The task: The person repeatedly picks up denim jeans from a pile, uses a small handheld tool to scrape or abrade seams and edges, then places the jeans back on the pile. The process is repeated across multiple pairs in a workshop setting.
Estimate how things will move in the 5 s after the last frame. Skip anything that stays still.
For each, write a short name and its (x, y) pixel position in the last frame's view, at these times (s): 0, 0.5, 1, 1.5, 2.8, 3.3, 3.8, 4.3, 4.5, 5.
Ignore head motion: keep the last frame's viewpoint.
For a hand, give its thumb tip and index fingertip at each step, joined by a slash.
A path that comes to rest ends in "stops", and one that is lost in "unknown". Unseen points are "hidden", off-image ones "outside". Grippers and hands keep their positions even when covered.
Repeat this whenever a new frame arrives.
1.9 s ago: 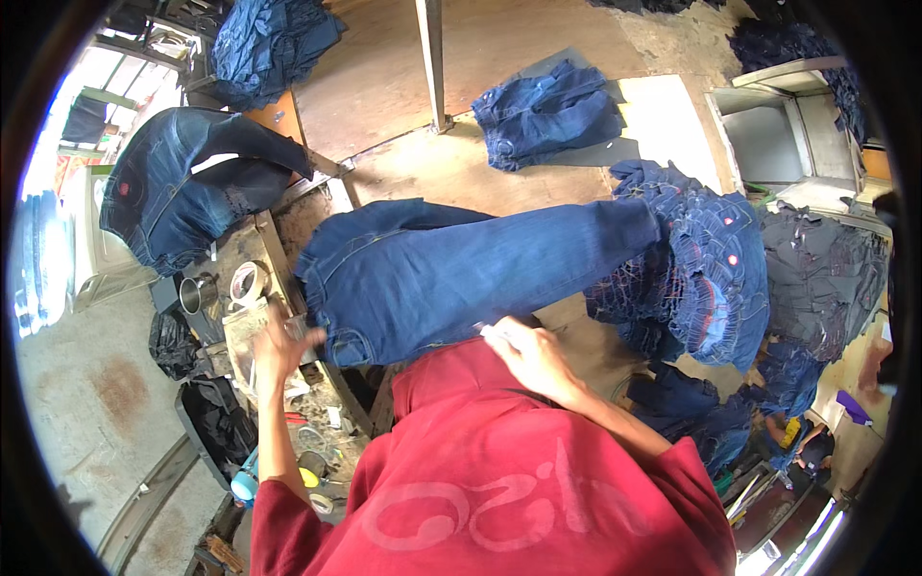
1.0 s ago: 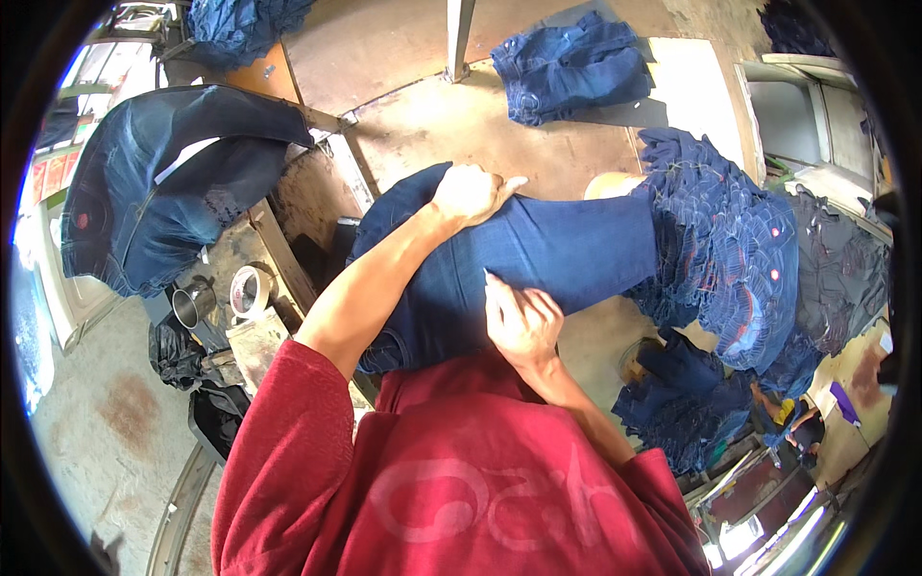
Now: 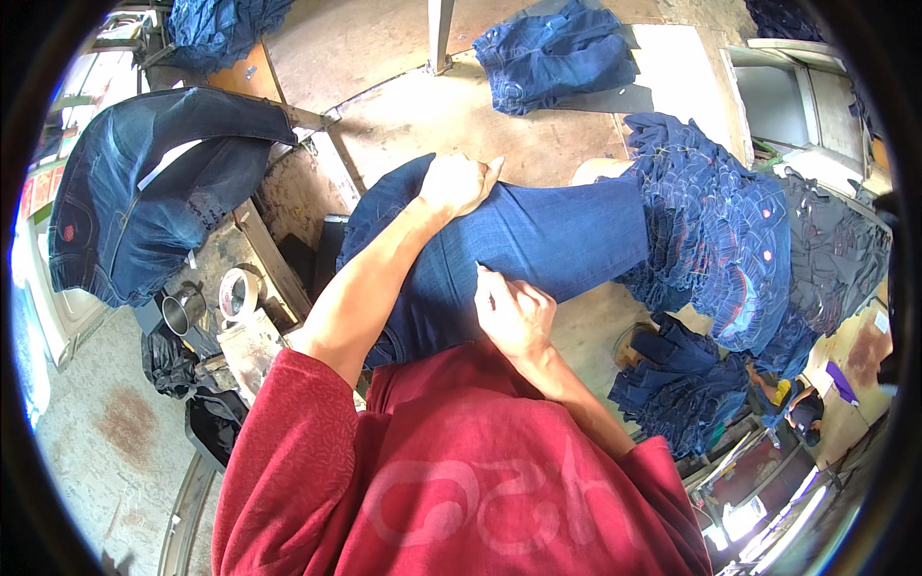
blue denim jeans: (490, 251) (487, 253) (492, 254) (491, 253) (489, 255) (487, 253) (481, 269) (486, 292) stops
small scraping blade tool: (481, 268) (490, 278) (497, 293) (498, 294) (499, 291) (503, 292) (502, 278) (541, 263) (493, 271) (507, 267)
left hand: (502, 173)/(475, 183) (496, 166)/(478, 175) (501, 168)/(475, 182) (501, 168)/(474, 180) (499, 169)/(474, 183) (501, 172)/(474, 181) (455, 306)/(449, 298) (451, 310)/(442, 308) (449, 310)/(442, 308) (507, 314)/(499, 284)
right hand: (485, 275)/(485, 278) (495, 294)/(494, 293) (501, 304)/(501, 303) (504, 305)/(503, 305) (505, 304)/(503, 303) (510, 307)/(507, 293) (503, 276)/(511, 274) (524, 276)/(529, 269) (478, 285)/(480, 290) (495, 288)/(493, 287)

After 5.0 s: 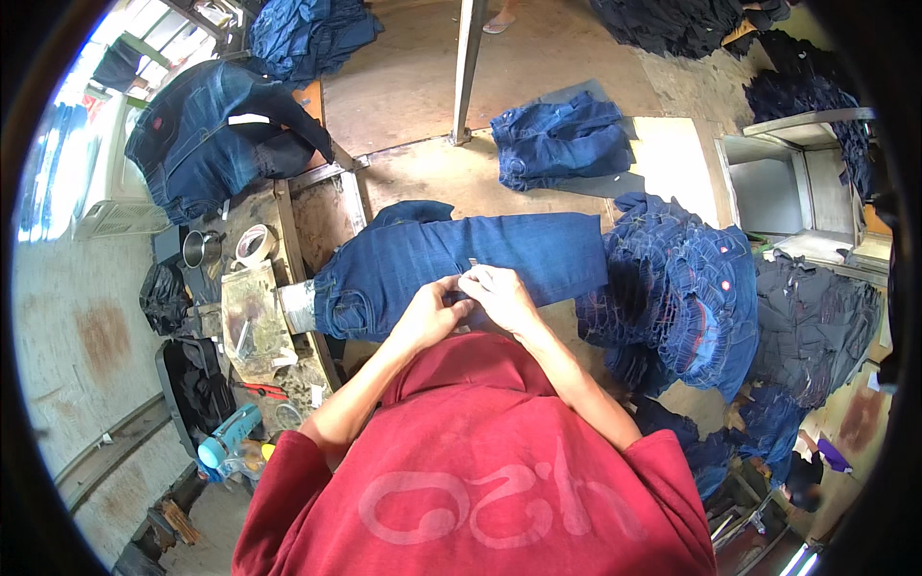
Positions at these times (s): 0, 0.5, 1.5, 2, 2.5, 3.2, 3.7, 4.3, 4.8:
small scraping blade tool: (474, 264) (489, 273) (489, 294) (504, 287) (506, 288) (504, 292) (506, 286) (482, 292) (548, 294)
left hand: (470, 307)/(467, 285) (461, 300)/(462, 304) (447, 303)/(451, 305) (456, 311)/(456, 311) (464, 308)/(465, 314) (463, 305)/(459, 317) (446, 317)/(454, 281) (434, 330)/(452, 274) (335, 252)/(317, 264)
right hand: (462, 276)/(461, 282) (479, 281)/(489, 294) (476, 300)/(478, 314) (493, 291)/(505, 305) (493, 292)/(509, 307) (493, 293)/(510, 309) (509, 291)/(514, 293) (491, 287)/(505, 296) (597, 271)/(579, 284)

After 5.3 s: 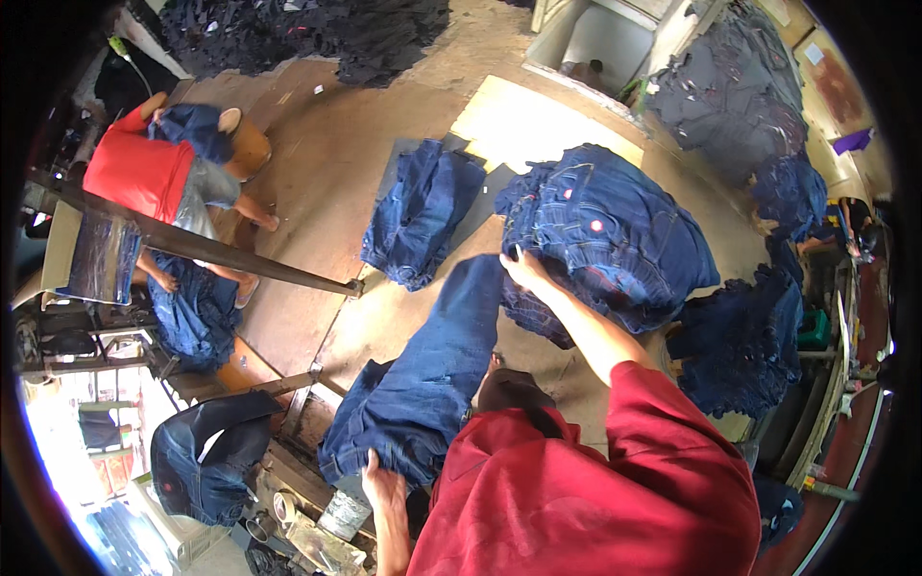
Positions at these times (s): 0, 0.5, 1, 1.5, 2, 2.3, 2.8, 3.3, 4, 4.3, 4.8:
blue denim jeans: (425, 374) (448, 325) (402, 187) (396, 232) stops
blue denim jeans with elastic waist: (622, 230) (622, 230) (619, 229) (617, 234) (573, 130) (491, 193) (494, 328) (412, 415) (423, 417) (426, 405) (428, 401)
small scraping blade tool: (501, 359) (543, 315) (645, 235) (682, 224) (633, 56) (465, 247) (464, 432) (468, 316) (418, 394) (398, 425) (387, 416)
left hand: (368, 450)/(375, 437) (410, 303)/(407, 293) (368, 159)/(383, 145) (367, 303)/(368, 300) (500, 257)/(508, 245) (396, 225)/(423, 210) (383, 406)/(396, 390) (344, 484)/(340, 484) (398, 418)/(380, 408) (390, 417)/(374, 395) (387, 410)/(380, 391)
right hand: (499, 255)/(514, 262) (528, 319)/(543, 326) (635, 266)/(652, 231) (668, 236)/(673, 223) (582, 72)/(600, 47) (469, 262)/(462, 235) (473, 451)/(463, 428) (454, 332)/(453, 316) (429, 358)/(431, 354) (410, 432)/(401, 422) (396, 425)/(390, 420)

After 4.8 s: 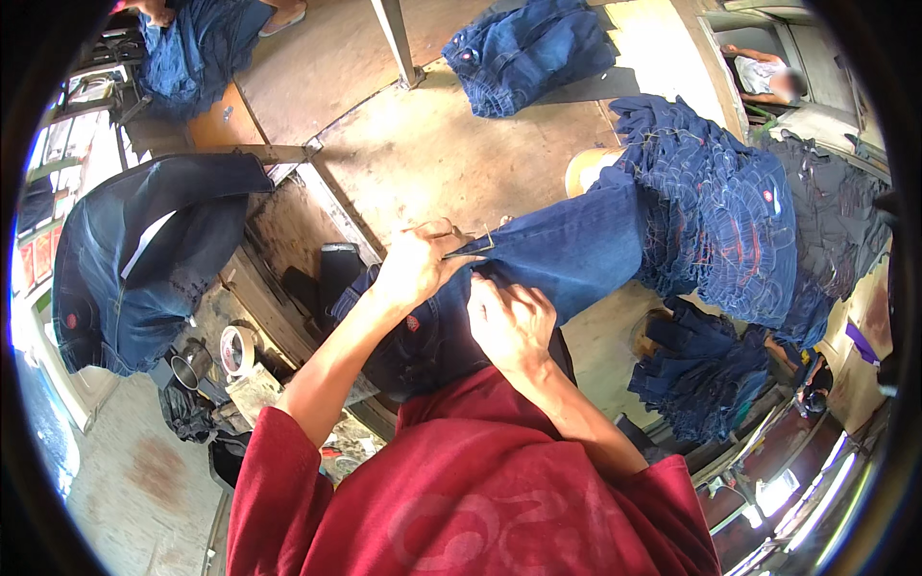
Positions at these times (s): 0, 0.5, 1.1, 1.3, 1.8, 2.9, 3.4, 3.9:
small scraping blade tool: (475, 274) (479, 275) (486, 272) (486, 275) (491, 271) (493, 292) (496, 286) (495, 280)
right hand: (482, 293)/(478, 283) (484, 289)/(486, 291) (487, 287)/(489, 286) (489, 289)/(489, 284) (491, 285)/(494, 288) (497, 301)/(497, 300) stops

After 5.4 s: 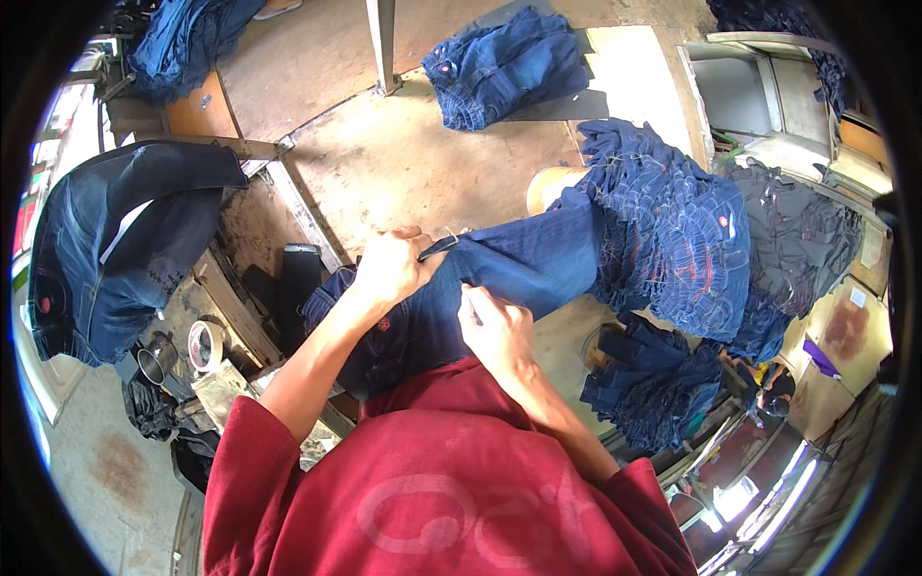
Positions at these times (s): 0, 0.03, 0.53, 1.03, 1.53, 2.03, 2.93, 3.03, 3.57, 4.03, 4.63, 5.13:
blue denim jeans with elastic waist: (475, 274) (476, 274) (484, 255) (553, 231) (589, 237) (512, 253) (454, 298) (455, 307) (461, 282) (449, 289) stops
small scraping blade tool: (465, 285) (465, 286) (622, 265) (726, 253) (792, 299) (470, 320) (692, 258) (641, 271) (501, 286) (489, 277) (489, 264) (492, 264)
left hand: (440, 253)/(433, 239) (440, 252)/(433, 239) (515, 318)/(525, 293) (563, 303)/(600, 256) (587, 284)/(592, 257) (589, 284)/(589, 262) (397, 326)/(334, 272) (470, 289)/(424, 203) (480, 229)/(454, 213) (481, 223)/(453, 212) (484, 223)/(459, 215) (484, 223)/(460, 214)
right hand: (466, 296)/(471, 304) (465, 295)/(470, 303) (600, 245)/(565, 245) (714, 219)/(713, 252) (787, 257)/(787, 249) (475, 314)/(479, 315) (692, 260)/(668, 267) (639, 277)/(635, 277) (510, 303)/(508, 295) (494, 294)/(493, 283) (494, 279)/(493, 269) (498, 277)/(498, 280)

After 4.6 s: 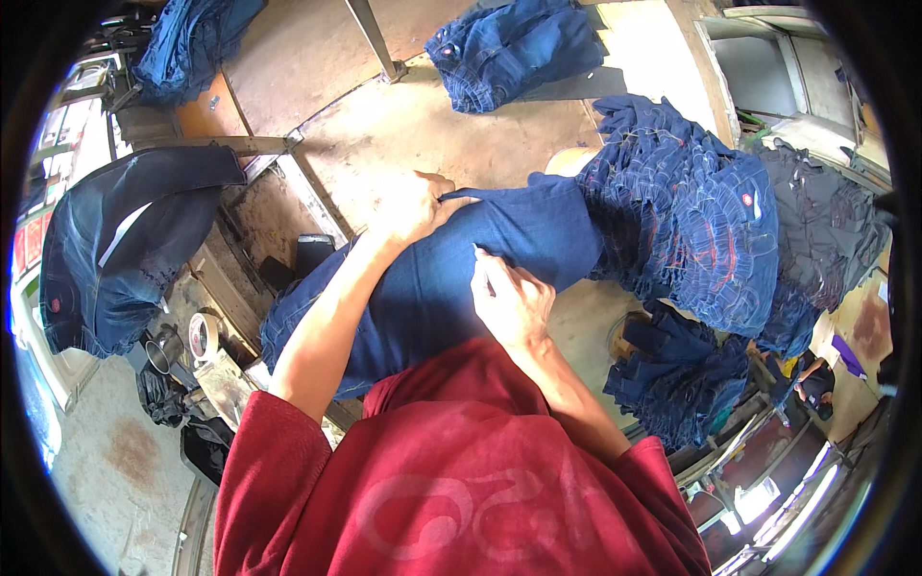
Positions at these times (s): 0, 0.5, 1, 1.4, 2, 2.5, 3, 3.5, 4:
small scraping blade tool: (477, 249) (478, 248) (496, 294) (482, 254) (484, 255) (489, 255) (492, 259) (495, 257) (531, 259)
left hand: (472, 205)/(447, 197) (473, 205)/(449, 197) (474, 204)/(449, 195) (475, 203)/(444, 200) (476, 203)/(446, 199) (477, 202)/(447, 200) (476, 203)/(451, 194) (477, 199)/(450, 194) (470, 231)/(446, 210)
right hand: (482, 265)/(480, 254) (486, 263)/(486, 266) (497, 301)/(496, 295) (489, 273)/(487, 264) (491, 273)/(490, 265) (493, 272)/(492, 264) (495, 272)/(497, 274) (498, 272)/(496, 267) (519, 269)/(530, 257)

